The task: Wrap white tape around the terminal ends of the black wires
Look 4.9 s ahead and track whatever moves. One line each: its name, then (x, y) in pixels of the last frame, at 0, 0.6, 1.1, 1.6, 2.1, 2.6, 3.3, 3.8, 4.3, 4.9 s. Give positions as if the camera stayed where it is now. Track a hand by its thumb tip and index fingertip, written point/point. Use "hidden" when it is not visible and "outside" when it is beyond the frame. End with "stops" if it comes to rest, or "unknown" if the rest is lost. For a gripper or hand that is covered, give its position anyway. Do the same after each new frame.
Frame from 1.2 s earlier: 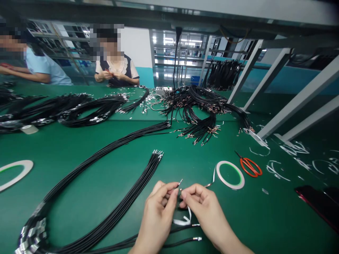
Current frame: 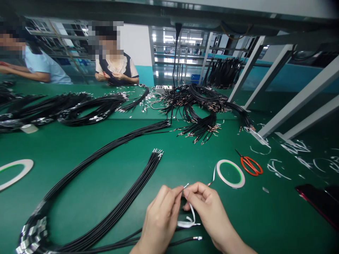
white tape strip: (192, 212) (188, 211) (187, 216) (180, 214) (181, 213) (181, 213) (182, 211) (180, 213) (178, 208) (179, 214)
left hand: (178, 199)/(184, 189) (183, 189)/(182, 191) (180, 186)/(179, 192) (176, 185)/(176, 191) (180, 189)/(178, 189) (180, 189)/(179, 195) (181, 192)/(178, 192) (180, 189)/(176, 190) (178, 190)/(178, 196) (179, 192)/(179, 201)
right hand: (185, 189)/(185, 197) (183, 190)/(181, 195) (181, 192)/(178, 191) (180, 193)/(178, 199) (182, 193)/(180, 199) (183, 191)/(182, 199) (183, 188)/(182, 195) (182, 189)/(183, 198) (181, 188)/(181, 197) (180, 189)/(178, 196)

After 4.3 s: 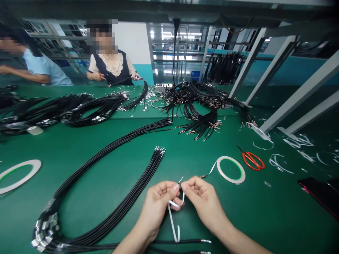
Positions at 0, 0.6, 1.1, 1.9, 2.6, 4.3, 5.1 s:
black wire with metal terminal: (179, 185) (179, 185) (182, 189) (178, 186) hidden (143, 179) (140, 183)
white tape strip: (181, 202) (182, 208) (188, 208) (196, 165) (205, 160) (185, 173) (186, 177)
left hand: (181, 185)/(181, 191) (182, 187)/(182, 196) (183, 188)/(183, 199) (178, 192)/(184, 187) (201, 222)/(200, 222) (130, 194)/(136, 192) (131, 190)/(135, 185)
right hand: (184, 184)/(184, 192) (183, 184)/(181, 191) (183, 183)/(182, 190) (200, 170)/(203, 157) (204, 167)/(209, 157) (186, 180)/(190, 166) (189, 182)/(191, 167)

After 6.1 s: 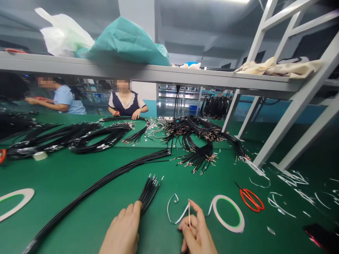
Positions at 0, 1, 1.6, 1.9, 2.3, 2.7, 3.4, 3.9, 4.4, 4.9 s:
black wire with metal terminal: (149, 201) (159, 207) hidden hidden hidden hidden hidden hidden hidden hidden
black wire with metal terminal: hidden (163, 225) (178, 223) (182, 227) (180, 228) (179, 225) (169, 225) (175, 218) (164, 202) (168, 209)
white tape strip: (185, 210) (207, 201) (201, 196) (195, 199) (191, 200) (189, 203) (182, 222) (183, 219) (182, 218) (184, 215)
left hand: (125, 233)/(140, 211) (152, 221)/(155, 226) (176, 223)/(178, 235) (180, 228)/(181, 246) (184, 226)/(181, 246) (182, 227)/(181, 233) (181, 225)/(178, 216) (174, 222)/(180, 217) (164, 206)/(168, 204) (174, 213)/(175, 205)
right hand: (183, 220)/(190, 202) (201, 210)/(214, 194) (196, 213)/(207, 193) (192, 216)/(200, 195) (185, 222)/(195, 195) (189, 217)/(193, 198) (188, 226)/(180, 213) (187, 226)/(180, 213) (188, 222)/(182, 209) (190, 220)/(184, 206)

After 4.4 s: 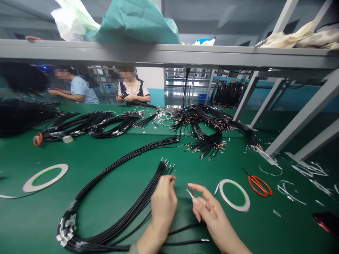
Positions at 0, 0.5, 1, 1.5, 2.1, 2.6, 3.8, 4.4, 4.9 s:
black wire with metal terminal: (173, 181) (177, 186) (179, 198) (178, 199) (179, 202) (181, 195) (184, 198) (187, 199) (189, 198)
white tape strip: (190, 194) (191, 192) (192, 196) (203, 189) (199, 203) (199, 188) (191, 198) (193, 199) (194, 199)
left hand: (173, 184)/(177, 182) (182, 189)/(183, 183) (193, 196)/(192, 198) (193, 198)/(192, 204) (189, 198)/(192, 204) (187, 196)/(188, 194) (186, 201)/(186, 197) (187, 204)/(190, 200) (188, 204)/(193, 199)
right hand: (195, 197)/(189, 187) (197, 196)/(192, 185) (193, 202)/(186, 192) (193, 202)/(188, 188) (193, 206)/(189, 204) (201, 192)/(197, 190) (192, 201)/(189, 205) stops

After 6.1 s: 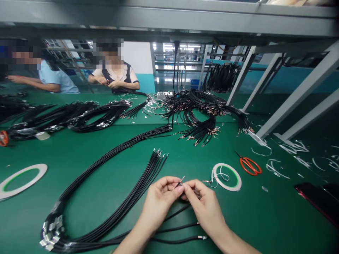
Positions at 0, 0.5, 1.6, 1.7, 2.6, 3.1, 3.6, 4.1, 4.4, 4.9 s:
white tape strip: (185, 186) (191, 185) (191, 185) (191, 185) (192, 185) (192, 185) (191, 183) stops
left hand: (183, 186)/(181, 184) (180, 184)/(180, 186) (185, 187)/(180, 187) (183, 186)/(180, 188) (182, 183)/(180, 191) (183, 182)/(182, 184) (180, 180)/(181, 186) (181, 184)/(181, 180) (182, 182)/(182, 182) (180, 183)/(181, 184)
right hand: (186, 186)/(181, 190) (185, 186)/(181, 189) (184, 184)/(180, 186) (184, 185)/(179, 186) (183, 185)/(179, 188) (184, 189)/(178, 189) (185, 189)/(180, 181) (185, 188)/(181, 187) stops

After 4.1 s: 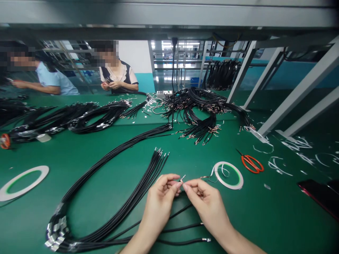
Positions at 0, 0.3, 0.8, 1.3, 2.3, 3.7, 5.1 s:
black wire with metal terminal: (180, 182) (180, 181) (180, 183) (180, 182) (180, 185) (184, 186) (187, 192)
white tape strip: (193, 183) (193, 183) (192, 182) (193, 182) (188, 183) (188, 173) (199, 166)
left hand: (182, 184)/(182, 180) (183, 182)/(183, 181) (181, 182)/(182, 184) (183, 184)/(180, 183) (183, 184)/(183, 192) (187, 187)/(187, 190) (188, 193)/(188, 194)
right hand: (186, 187)/(182, 186) (186, 187)/(181, 187) (186, 186)/(181, 188) (186, 187)/(184, 191) (186, 185)/(182, 189) (193, 173)/(189, 174) (198, 172)/(197, 162)

